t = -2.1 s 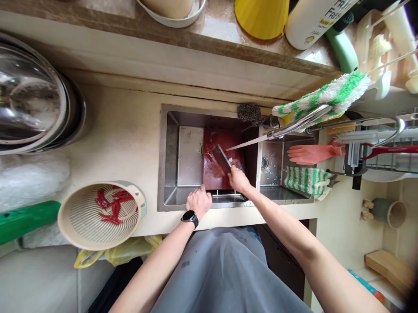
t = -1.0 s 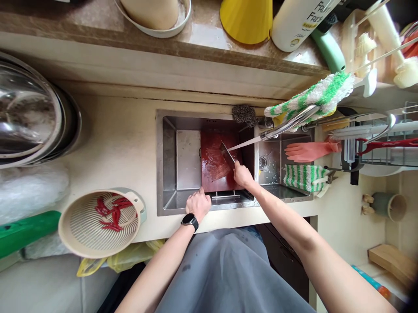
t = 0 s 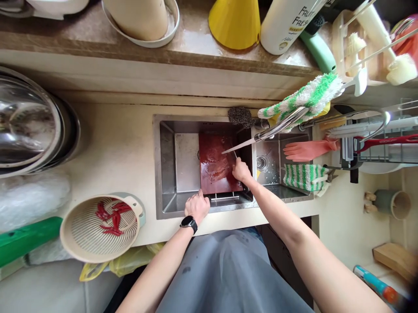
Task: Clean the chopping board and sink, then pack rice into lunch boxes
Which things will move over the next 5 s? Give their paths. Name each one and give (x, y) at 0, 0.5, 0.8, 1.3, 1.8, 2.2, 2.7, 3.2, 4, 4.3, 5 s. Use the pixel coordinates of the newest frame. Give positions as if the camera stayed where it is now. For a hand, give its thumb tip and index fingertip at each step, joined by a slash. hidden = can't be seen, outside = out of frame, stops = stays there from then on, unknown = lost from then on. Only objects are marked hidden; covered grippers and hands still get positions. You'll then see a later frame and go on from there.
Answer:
black-handled cleaver: (233, 155) (223, 175) (222, 183) (224, 187) (220, 188) (220, 176) (220, 180) (219, 178) (220, 174) (221, 169) (220, 165)
left hand: (203, 198)/(201, 192) (204, 195)/(203, 191) (212, 208)/(217, 202) (207, 203)/(207, 200) (206, 197)/(203, 193) (207, 189)/(202, 186) (207, 187)/(202, 184) (207, 185)/(201, 182) (208, 183)/(202, 180) (210, 181)/(204, 177) (211, 174)/(205, 171)
right hand: (232, 167)/(233, 163) (223, 179)/(222, 177) (222, 187)/(222, 185) (237, 193)/(232, 188) (233, 194)/(227, 187) (232, 184)/(227, 179) (231, 183)/(226, 178) (230, 180)/(226, 175) (232, 182)/(227, 176) (233, 177)/(229, 173) (232, 170)/(229, 169)

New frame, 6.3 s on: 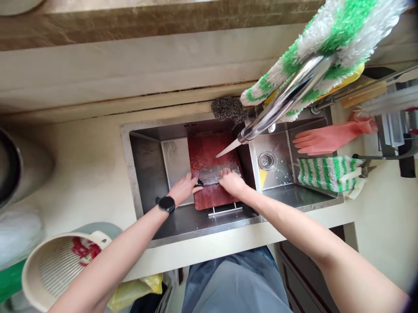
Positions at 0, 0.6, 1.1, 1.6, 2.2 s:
black-handled cleaver: (211, 176) (216, 197) (211, 182) (203, 166) (217, 159)
left hand: (202, 187)/(196, 183) (203, 211)/(197, 207) (201, 195)/(195, 190) (202, 170)/(202, 179) (215, 161)/(218, 166)
right hand: (225, 178)/(223, 176) (231, 201)/(228, 198) (226, 185)/(223, 182) (215, 148)/(212, 148) (254, 158)/(254, 142)

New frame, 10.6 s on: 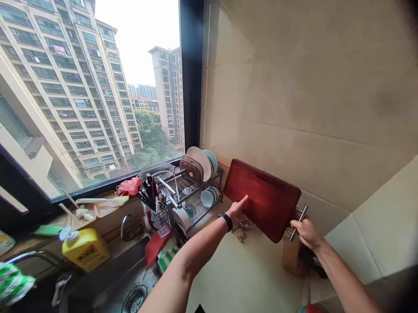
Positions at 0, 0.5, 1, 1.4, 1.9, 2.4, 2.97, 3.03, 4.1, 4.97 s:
red-brown wooden chopping board: (263, 199) (249, 174) (236, 174) (228, 175) (224, 175) stops
right hand: (291, 224)/(293, 223) (267, 192)/(268, 193) unknown

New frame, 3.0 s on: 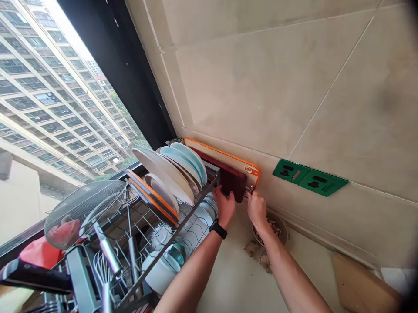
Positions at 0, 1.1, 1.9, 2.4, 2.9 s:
red-brown wooden chopping board: (225, 177) (226, 171) (222, 181) (223, 185) (214, 215)
left hand: (231, 192)/(224, 186) (239, 183)/(224, 165) (247, 251)/(248, 248) unknown
right hand: (248, 192)/(251, 194) (249, 190)/(251, 192) (227, 173)/(226, 169) (225, 167)/(225, 173) (235, 267)/(243, 262)

